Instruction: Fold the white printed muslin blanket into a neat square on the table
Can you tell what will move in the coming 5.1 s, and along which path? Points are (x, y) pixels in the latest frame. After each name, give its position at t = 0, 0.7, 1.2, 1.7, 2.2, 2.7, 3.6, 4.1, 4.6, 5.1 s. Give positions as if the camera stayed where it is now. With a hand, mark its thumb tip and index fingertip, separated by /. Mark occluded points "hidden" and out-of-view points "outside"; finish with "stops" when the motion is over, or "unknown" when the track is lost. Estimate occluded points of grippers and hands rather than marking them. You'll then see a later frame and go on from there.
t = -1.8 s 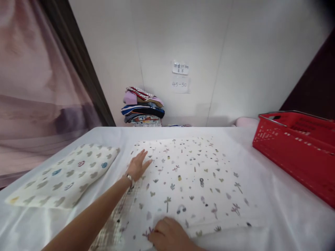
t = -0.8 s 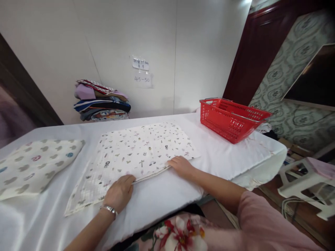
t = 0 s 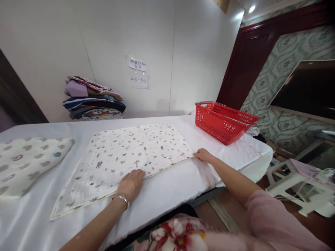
left hand: (140, 179)/(144, 177) (140, 180)/(144, 178) (140, 180)/(144, 177) (143, 182)/(146, 180) (158, 174)/(162, 173) (165, 174)/(165, 173) (165, 172)/(164, 175) (167, 174)/(165, 175) (162, 173)/(165, 175) (164, 175)/(167, 175)
right hand: (194, 155)/(196, 158) (191, 155)/(196, 157) (194, 154)/(195, 154) (198, 158)/(199, 156) (199, 158)/(199, 156) (192, 162)/(190, 161) (190, 163)/(188, 165) (191, 165)/(188, 166) (191, 162)/(189, 164) (193, 164)/(190, 165)

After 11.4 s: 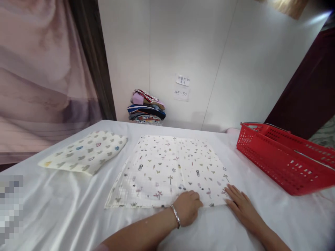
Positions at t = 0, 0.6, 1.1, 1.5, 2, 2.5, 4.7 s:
white muslin blanket with small prints: (172, 162) (174, 163) (175, 163) (174, 162) (174, 162) (174, 162) (179, 168)
left hand: (197, 212)/(202, 210) (194, 201)/(200, 198) (196, 197)/(199, 195) (197, 205)/(203, 203) (203, 206)/(206, 204) (203, 206)/(206, 204) (176, 214)/(175, 212)
right hand: (228, 202)/(224, 189) (239, 205)/(230, 195) (240, 199)/(230, 191) (244, 202)/(232, 191) (241, 191)/(243, 197) (240, 190)/(241, 194) unknown

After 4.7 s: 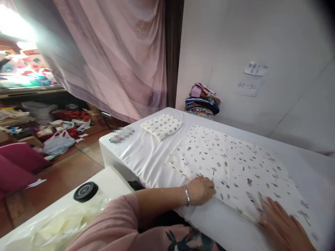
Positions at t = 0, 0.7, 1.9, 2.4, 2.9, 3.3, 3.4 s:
left hand: (213, 196)/(212, 194) (170, 160)/(168, 161) (169, 157)/(167, 157) (164, 154)/(163, 155) (164, 156)/(163, 157) (170, 148)/(169, 150) (174, 145)/(173, 146)

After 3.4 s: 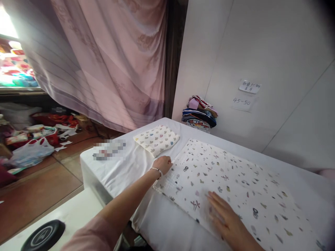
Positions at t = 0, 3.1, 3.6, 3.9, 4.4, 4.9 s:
white muslin blanket with small prints: (227, 179) (221, 174) (221, 173) (221, 171) (224, 178) (226, 182)
left hand: (171, 164)/(170, 165) (188, 140)/(188, 139) (198, 144)/(193, 140) (194, 156)/(189, 148) (181, 161)/(178, 154) (166, 174)/(162, 175)

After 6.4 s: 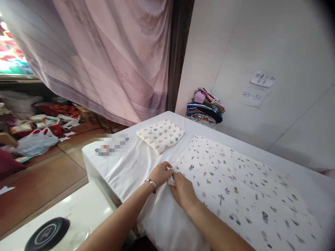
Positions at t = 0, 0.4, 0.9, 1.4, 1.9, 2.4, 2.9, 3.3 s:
white muslin blanket with small prints: (234, 181) (234, 181) (234, 181) (234, 182) (236, 182) (236, 183) (237, 185) (244, 181)
left hand: (171, 171)/(171, 169) (177, 159)/(176, 160) (179, 162)/(179, 160) (177, 160)/(177, 157) (178, 161)/(177, 159) (181, 156)/(179, 155) (189, 149)/(188, 151) (200, 140)/(201, 142)
right hand: (174, 185)/(171, 178) (169, 185)/(168, 181) (169, 185)/(167, 179) (169, 186)/(168, 180) (171, 185)/(168, 180) (180, 180)/(175, 181) (189, 174)/(185, 171) (219, 177)/(214, 170)

